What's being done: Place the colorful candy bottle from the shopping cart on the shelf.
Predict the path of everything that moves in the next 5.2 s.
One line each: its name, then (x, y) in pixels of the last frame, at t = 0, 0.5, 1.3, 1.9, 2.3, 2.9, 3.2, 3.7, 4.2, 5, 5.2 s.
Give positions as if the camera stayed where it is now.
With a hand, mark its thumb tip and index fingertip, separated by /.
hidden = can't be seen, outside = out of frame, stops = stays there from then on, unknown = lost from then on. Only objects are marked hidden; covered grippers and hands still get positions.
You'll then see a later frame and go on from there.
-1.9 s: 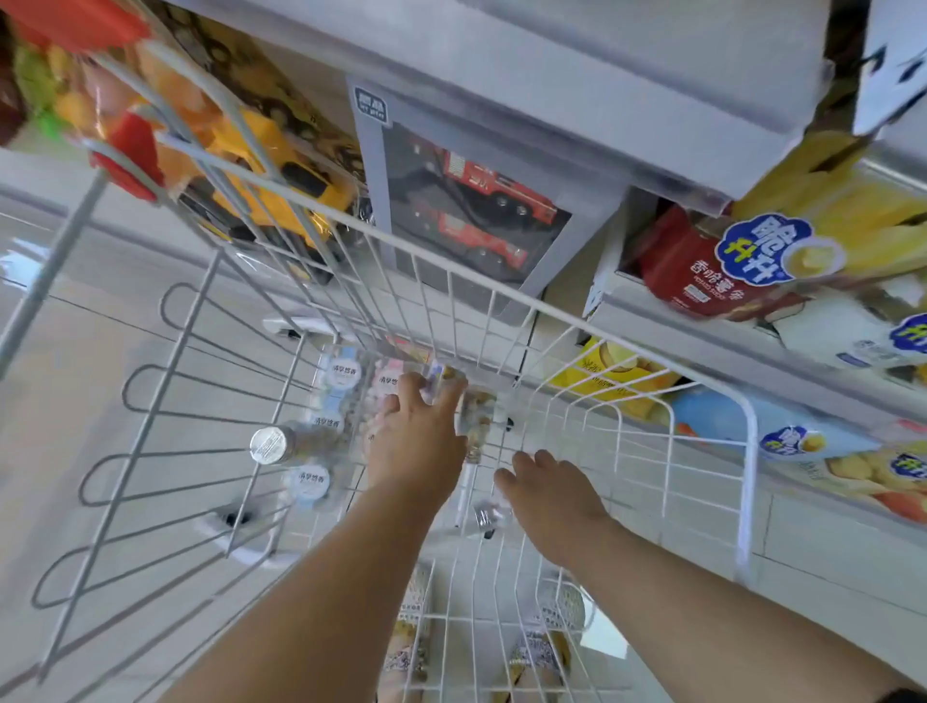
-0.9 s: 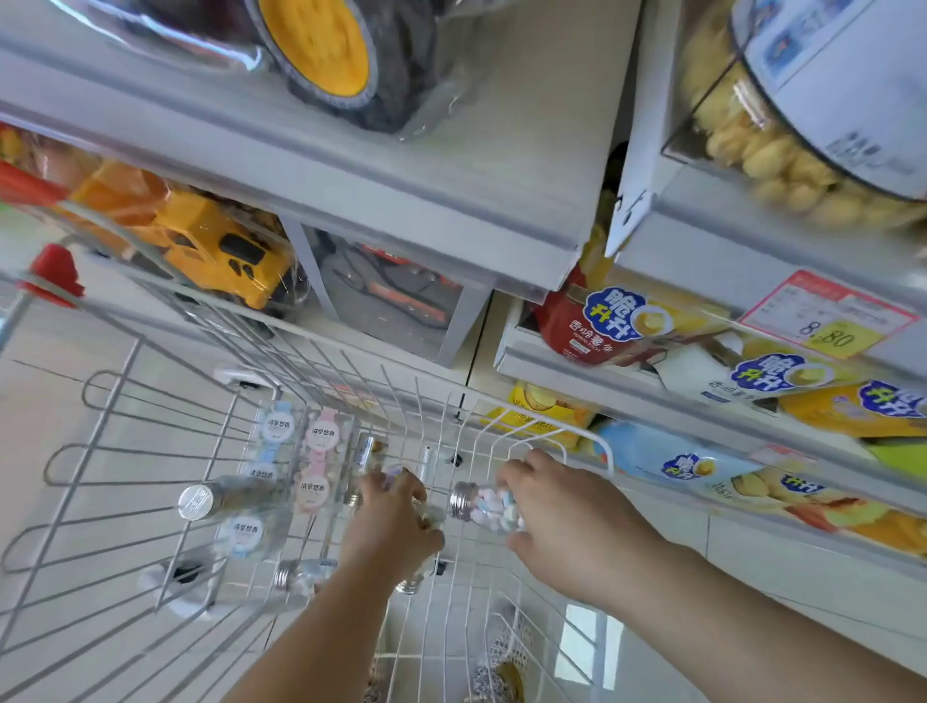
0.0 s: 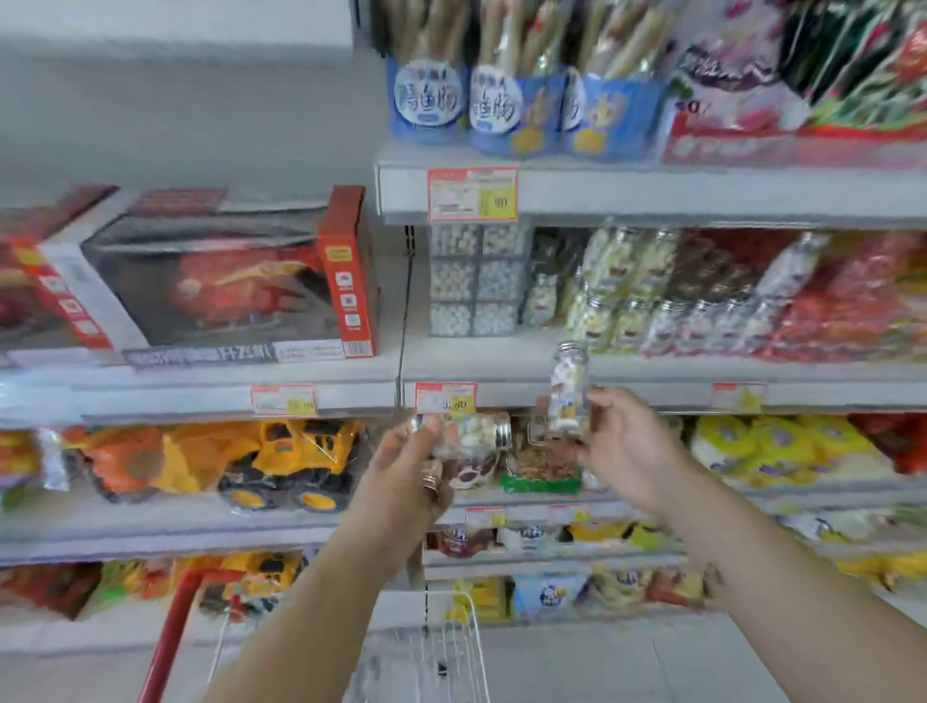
pastel candy bottle with silver cap: (568, 391) (528, 313) (532, 325) (541, 312) stops
colorful candy bottle with silver cap: (468, 433) (454, 332) (430, 341) (433, 339) (439, 341) (525, 347) (621, 345) (644, 341) (612, 329) (621, 328) (624, 329)
pastel candy bottle with silver cap: (430, 467) (444, 381) (408, 392) (409, 393) (414, 394) (495, 403) (542, 364) (612, 369) (586, 366) (591, 363) (593, 360)
left hand: (440, 433)/(440, 437) (429, 333)/(450, 347) (402, 335)/(425, 349) (404, 332)/(425, 348) (409, 335)/(428, 352) (511, 343)/(502, 358) (557, 372)/(554, 329) (670, 364)/(659, 349) (637, 343)/(601, 337) (641, 343)/(623, 341) (642, 347)/(629, 346)
right hand: (579, 400)/(553, 397) (515, 343)/(523, 313) (513, 362)/(515, 342) (531, 348)/(533, 337) (532, 345)/(536, 334) (517, 355)/(514, 354) (610, 349)/(619, 345) (648, 353)/(635, 334) (621, 278)/(650, 255) (649, 269)/(674, 258) (646, 275)/(675, 257)

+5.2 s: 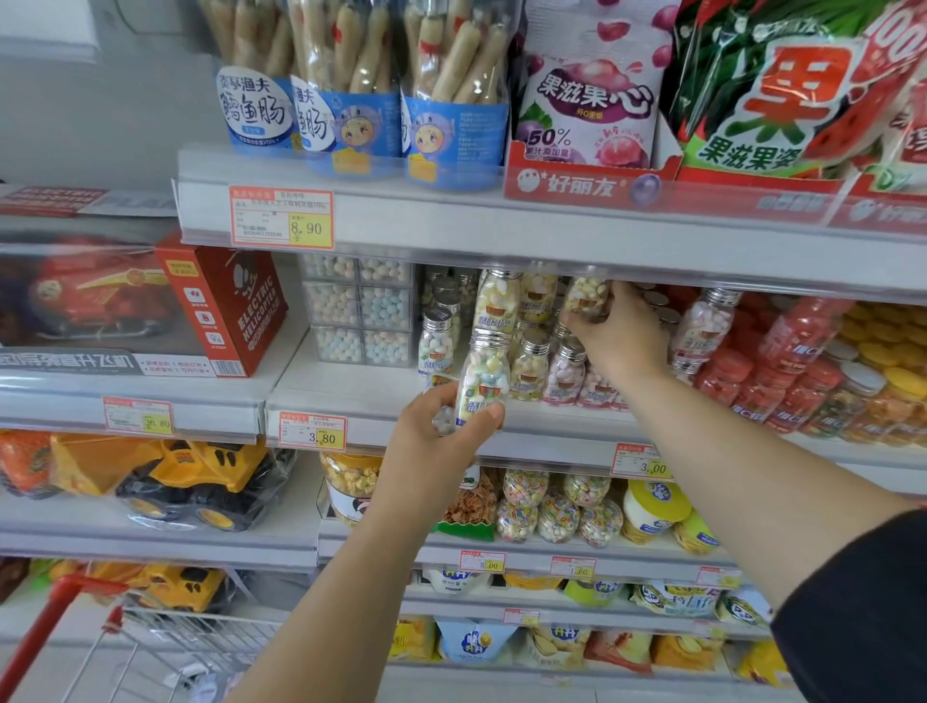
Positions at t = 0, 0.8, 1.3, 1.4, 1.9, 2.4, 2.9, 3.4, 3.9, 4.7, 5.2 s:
colorful candy bottle with silver cap: (484, 378) (431, 375) (457, 371) (471, 372) (478, 375) (447, 369) (432, 370) (427, 369) (441, 374) (526, 392) (528, 390)
pastel candy bottle with silver cap: (443, 410) (392, 409) (418, 406) (431, 409) (438, 410) (409, 401) (394, 402) (389, 400) (401, 405) (484, 421) (486, 421)
yellow candy bottle with silver cap: (498, 302) (497, 301) (627, 313) (647, 313) (638, 316) stops
pair of yellow candy bottles: hidden hidden (515, 292) (515, 292) (515, 292) (515, 292) (496, 299) (503, 299) (546, 355) (665, 389) (663, 387)
left hand: (500, 401)/(489, 398) (445, 401)/(435, 393) (465, 390)/(438, 371) (480, 391)/(453, 372) (489, 403)/(477, 398) (455, 388)/(434, 374) (441, 391)/(418, 377) (436, 389)/(414, 373) (455, 396)/(446, 383) (542, 414)/(517, 403) (544, 412)/(516, 400)
right hand: (558, 314)/(598, 296) (463, 314)/(516, 307) (599, 323)/(641, 314) (622, 319)/(664, 312) (617, 333)/(667, 316) (504, 304)/(540, 265) (499, 266)/(530, 300) (492, 287)/(520, 288) (526, 370)/(558, 340) (645, 380)/(676, 354) (645, 389)/(690, 354)

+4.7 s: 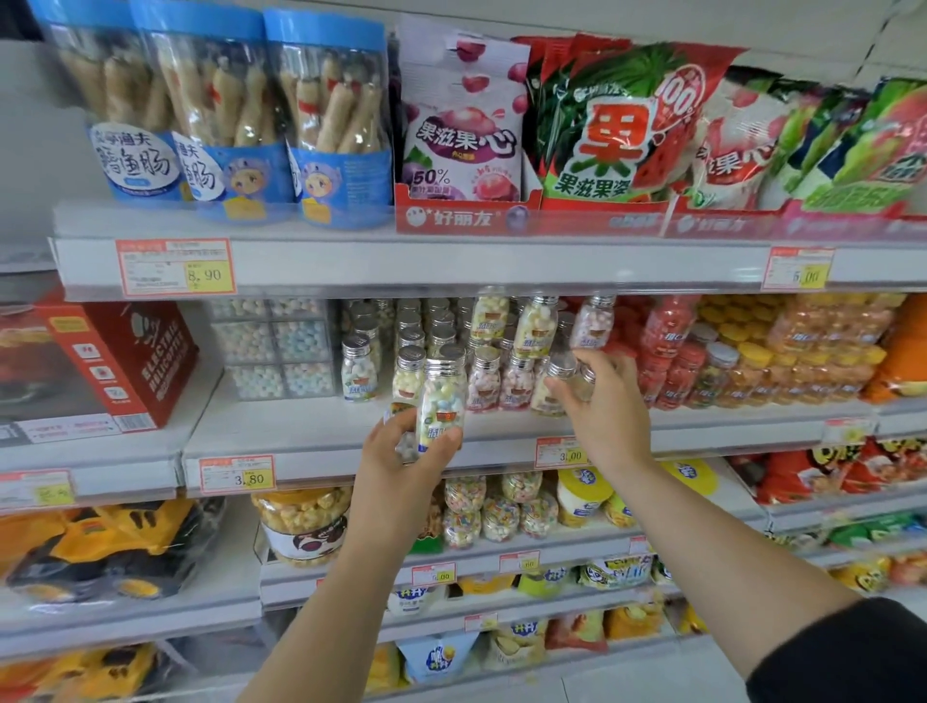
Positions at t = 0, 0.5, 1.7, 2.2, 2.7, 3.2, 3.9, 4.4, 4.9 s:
colorful candy bottle with silver cap: (442, 404) (444, 403) (368, 330) (303, 374) (316, 378) (315, 388) stops
pastel candy bottle with silver cap: (406, 438) (408, 437) (301, 387) (273, 404) (287, 404) (300, 405) stops
left hand: (458, 423)/(435, 416) (460, 421)/(435, 414) (317, 412)/(338, 379) (316, 406)/(295, 396) (338, 401)/(297, 373) (341, 408)/(297, 386) stops
right hand: (551, 379)/(575, 352) (552, 387)/(585, 351) (339, 355)/(362, 341) (278, 406)/(311, 375) (373, 265)/(371, 262) (371, 281)/(391, 277) (382, 287)/(392, 289) (372, 249)/(376, 260) (389, 272)/(365, 268)

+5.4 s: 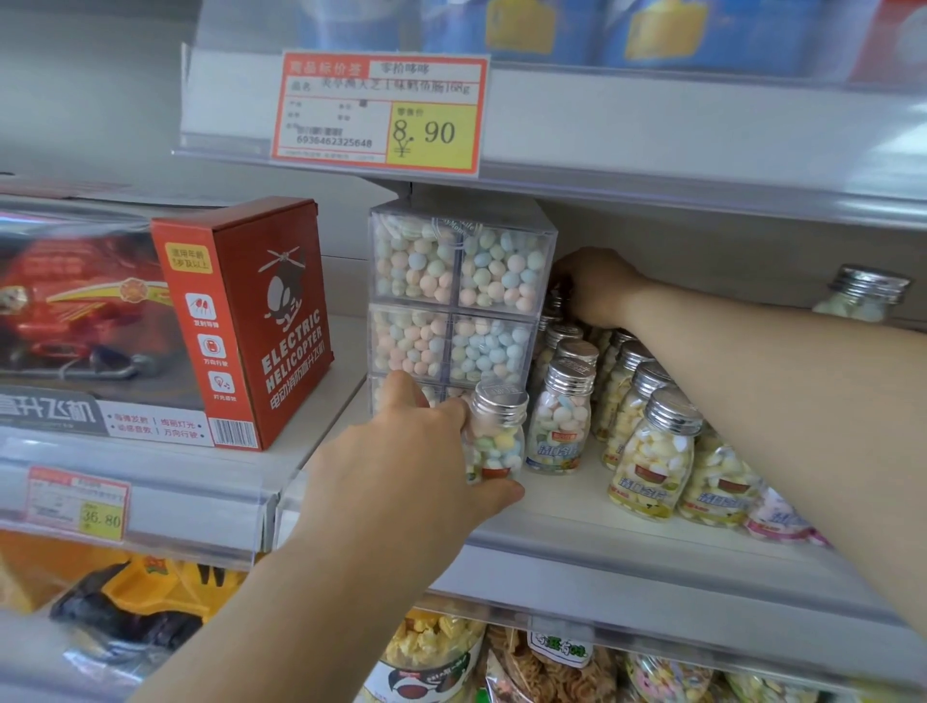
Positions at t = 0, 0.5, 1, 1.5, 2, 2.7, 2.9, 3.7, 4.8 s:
colorful candy bottle with silver cap: (494, 433) (492, 436) (492, 436) (493, 434) (490, 436) (493, 436) (492, 435) (494, 437) (523, 438)
left hand: (532, 478)/(463, 420) (529, 480)/(458, 421) (532, 477)/(460, 421) (530, 478)/(460, 418) (532, 477)/(460, 422) (530, 480)/(459, 424) (528, 479)/(457, 425) (530, 478)/(456, 423) (537, 484)/(466, 441)
right hand: (578, 306)/(537, 297) (528, 322)/(563, 315) (549, 321)/(568, 316) (565, 319)/(566, 304) (533, 332)/(573, 323) (540, 323)/(567, 316) (539, 352)/(578, 353) (549, 402)/(561, 375) (515, 434)/(527, 409)

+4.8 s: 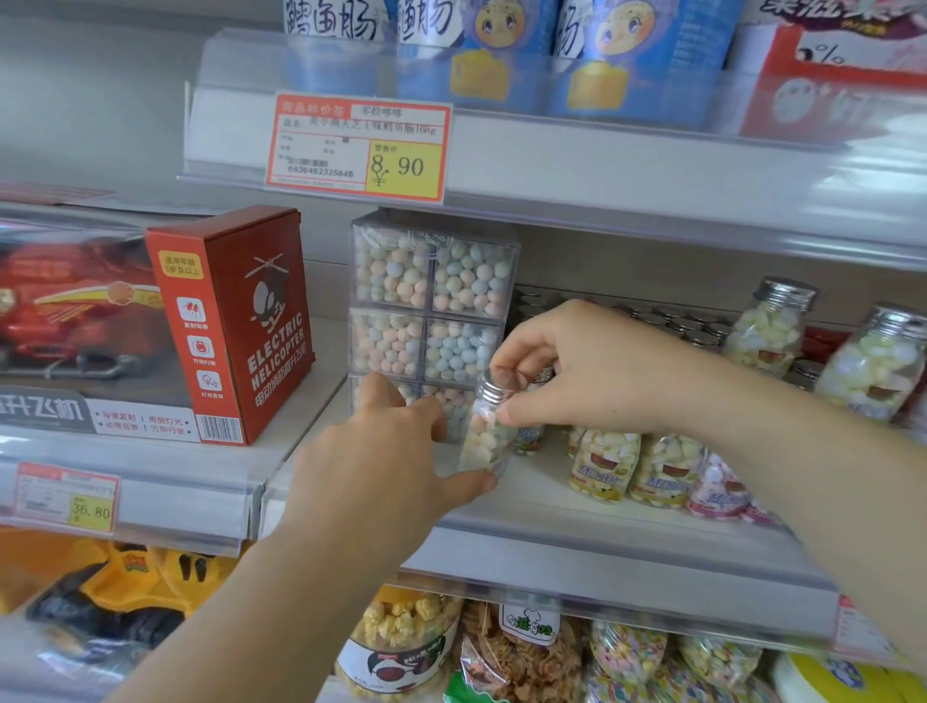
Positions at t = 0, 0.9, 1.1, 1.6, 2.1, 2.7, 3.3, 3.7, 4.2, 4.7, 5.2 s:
colorful candy bottle with silver cap: (490, 429) (532, 435) stops
pastel candy bottle with silver cap: hidden (432, 426) (420, 387) (577, 300) (570, 267) (542, 268) (535, 269) stops
left hand: (504, 472)/(441, 434) (450, 452)/(451, 374) (497, 405)/(431, 346) (476, 459)/(472, 431) (479, 460)/(460, 478) (481, 455)/(460, 470) (480, 454)/(461, 470) (478, 456)/(462, 476) (479, 455)/(461, 473) (479, 455)/(461, 471) (478, 454)/(469, 461)
right hand: (483, 426)/(494, 404) (491, 394)/(499, 349) (443, 467)/(423, 362) (537, 349)/(575, 293) (540, 304)/(552, 290) (523, 300)/(539, 287) (522, 312)/(548, 296) (520, 310)/(527, 290) (526, 316)/(529, 308) (520, 311)/(536, 315) (515, 311)/(523, 316)

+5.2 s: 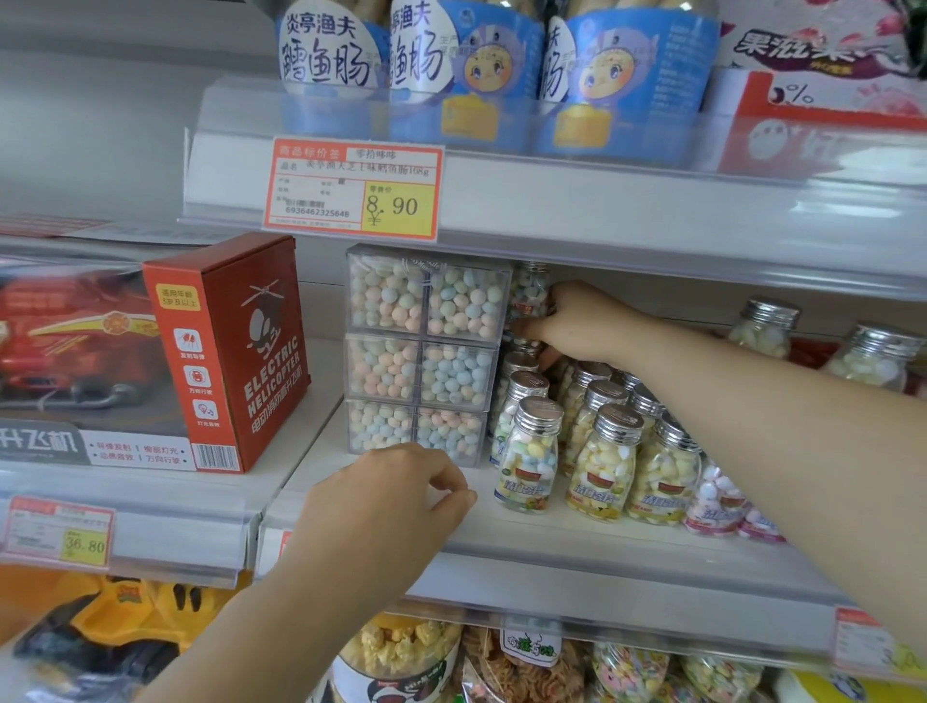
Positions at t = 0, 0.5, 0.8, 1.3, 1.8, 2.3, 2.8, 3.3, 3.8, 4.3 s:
colorful candy bottle with silver cap: (527, 454) (530, 447) (529, 447) (528, 452) (528, 452) (523, 476) hidden hidden hidden hidden
pastel candy bottle with silver cap: (529, 297) (546, 306) (545, 305) (538, 306) (535, 304) (535, 304) hidden hidden hidden hidden
left hand: (475, 476)/(466, 483) (569, 474)/(547, 449) (554, 478)/(537, 461) (534, 478)/(531, 446) (527, 470)/(513, 432) outside/(421, 663) outside outside outside outside
right hand: (508, 330)/(516, 335) (525, 336)/(524, 325) (521, 333)/(523, 317) (515, 334)/(521, 317) (534, 339)/(545, 322) outside outside outside outside outside

